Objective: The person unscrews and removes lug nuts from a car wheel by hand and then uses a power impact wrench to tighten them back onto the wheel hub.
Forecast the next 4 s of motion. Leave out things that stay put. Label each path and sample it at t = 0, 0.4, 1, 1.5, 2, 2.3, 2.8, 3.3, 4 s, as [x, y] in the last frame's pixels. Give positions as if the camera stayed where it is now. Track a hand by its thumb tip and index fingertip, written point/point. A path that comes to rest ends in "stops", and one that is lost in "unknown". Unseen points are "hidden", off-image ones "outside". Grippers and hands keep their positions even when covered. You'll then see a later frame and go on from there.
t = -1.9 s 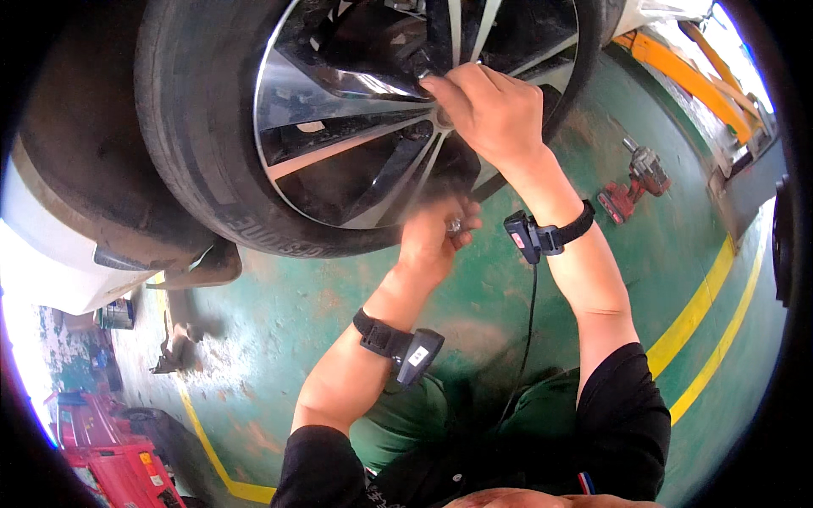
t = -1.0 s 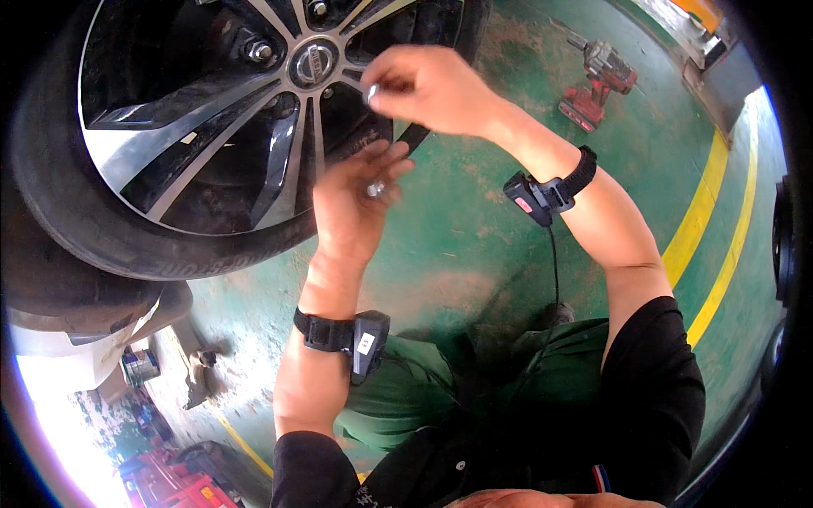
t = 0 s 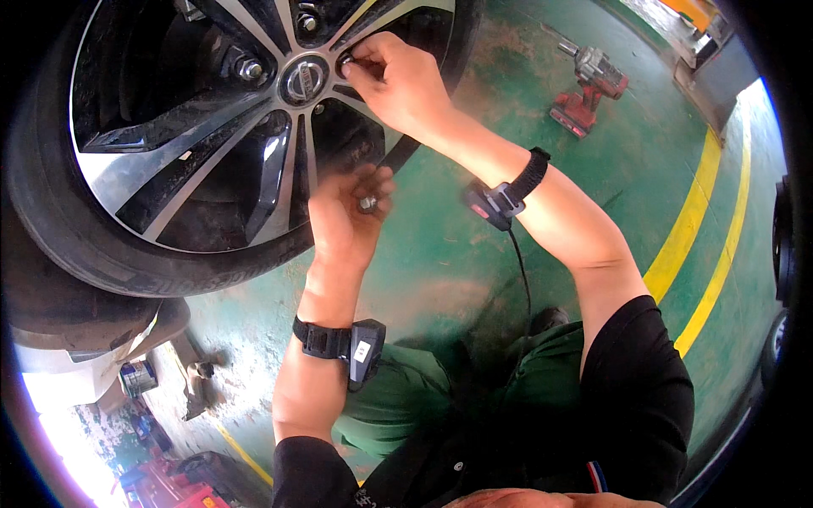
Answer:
chrome lug nut: [367, 203] [361, 204] [359, 204] [359, 205] [362, 204] [368, 201] [365, 200] [369, 187] [374, 167]
left hand: [350, 174]/[371, 168] [344, 175]/[363, 171] [344, 176]/[362, 168] [343, 176]/[360, 170] [346, 175]/[363, 171] [347, 173]/[365, 169] [350, 179]/[367, 170] [362, 163]/[375, 153] [365, 167]/[379, 154]
right hand: [346, 69]/[363, 61] [342, 64]/[359, 61] [343, 69]/[356, 63] [342, 67]/[356, 63] [346, 69]/[354, 65] [350, 61]/[369, 61] [353, 60]/[369, 62] [355, 62]/[373, 58] [360, 58]/[375, 57]

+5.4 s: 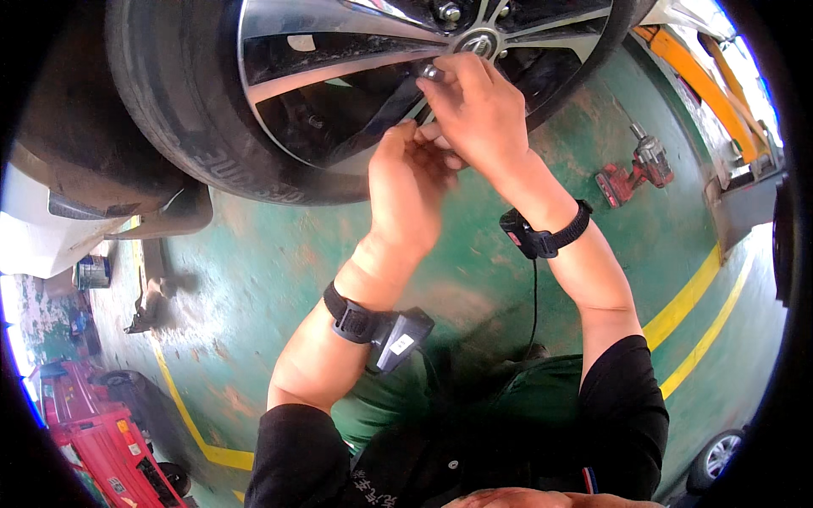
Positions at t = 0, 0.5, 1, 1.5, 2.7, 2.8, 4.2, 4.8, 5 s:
left hand: [406, 123]/[440, 131] [414, 110]/[409, 87] [442, 117]/[411, 76] [444, 116]/[410, 73] [451, 126]/[410, 74] [450, 125]/[409, 70] [455, 140]/[406, 75] [455, 142]/[401, 72] [456, 149]/[393, 77]
right hand: [427, 82]/[443, 66] [426, 80]/[440, 74] [427, 83]/[439, 76] [424, 81]/[441, 73] [425, 81]/[439, 71] [424, 80]/[438, 69] [472, 36]/outside [470, 36]/outside [463, 41]/[444, 6]

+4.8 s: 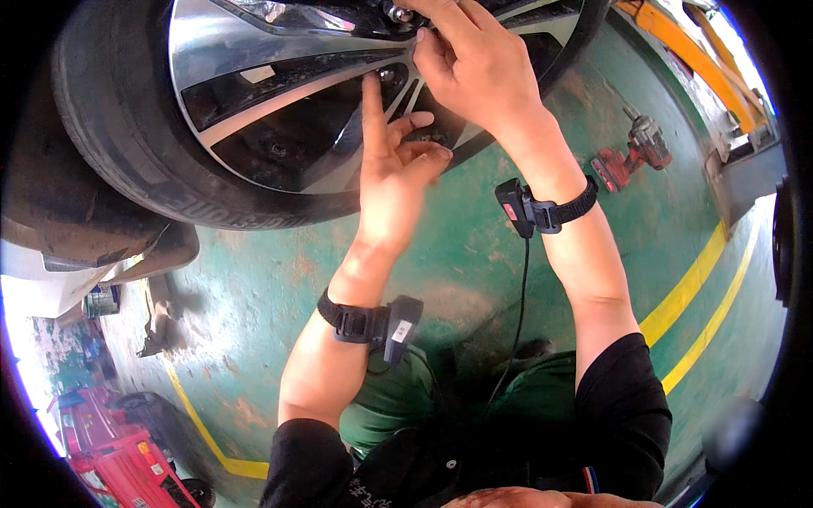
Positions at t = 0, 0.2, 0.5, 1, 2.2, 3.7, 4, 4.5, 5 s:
chrome lug nut: [400, 14] [390, 11] [393, 12] [400, 13] [396, 13] [370, 15] [367, 16] [390, 17] [398, 14]
chrome lug nut: [385, 75] [384, 77] [386, 76] [386, 74] [382, 75] [374, 77] [368, 88] [382, 78] [382, 76]
right hand: [433, 34]/outside [427, 40]/[398, 6] [429, 40]/[402, 1] [437, 38]/outside [426, 43]/[400, 4] [402, 56]/[384, 19] [403, 63]/[379, 21] [416, 53]/[396, 13] [403, 24]/[405, 1]

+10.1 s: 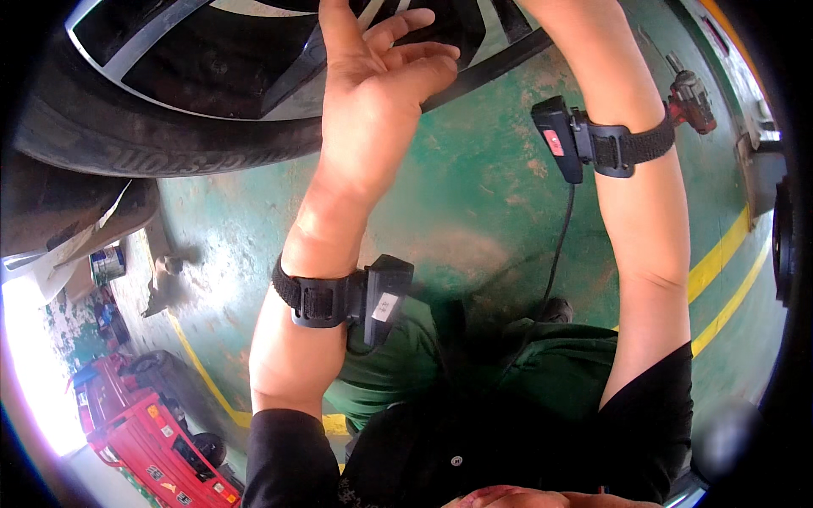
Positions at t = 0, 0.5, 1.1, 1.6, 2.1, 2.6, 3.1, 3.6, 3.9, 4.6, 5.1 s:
left hand: [444, 64]/outside [439, 65]/outside [423, 66]/outside [424, 64]/outside [427, 65]/outside [440, 75]/outside [432, 68]/outside [430, 81]/outside [428, 77]/outside [425, 74]/outside [419, 72]/outside

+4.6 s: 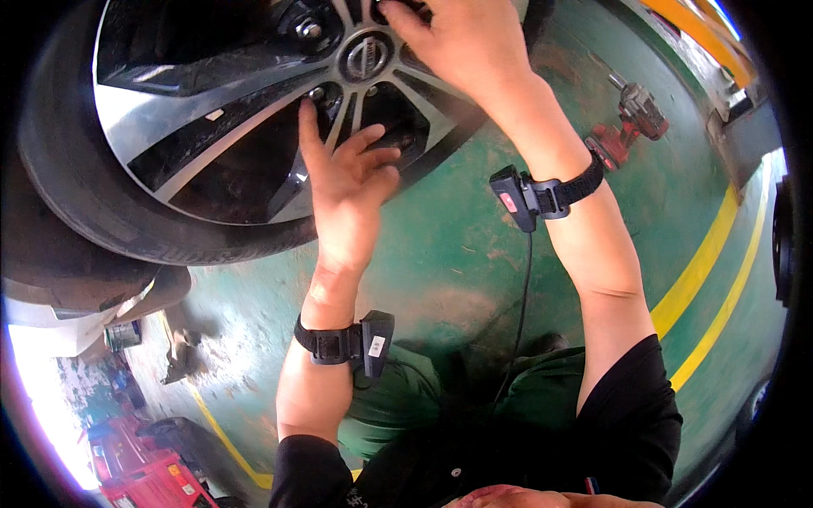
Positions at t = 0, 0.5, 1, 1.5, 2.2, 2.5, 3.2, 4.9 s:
chrome lug nut: [316, 94] [308, 96] [312, 94] [316, 93] [310, 96] [305, 109] [312, 88] [307, 100]
left hand: [384, 174]/[309, 106] [378, 174]/[299, 107] [378, 171]/[307, 105] [378, 174]/[309, 105] [371, 176]/[305, 107] [370, 182]/[302, 108] [381, 177]/[310, 105] [363, 98]/[376, 98]
right hand: [400, 5]/outside [393, 1]/outside [405, 49]/[417, 45] [412, 43]/[422, 53] [409, 45]/[422, 53] [404, 49]/[418, 54] [410, 46]/[422, 48] [404, 46]/[411, 50]

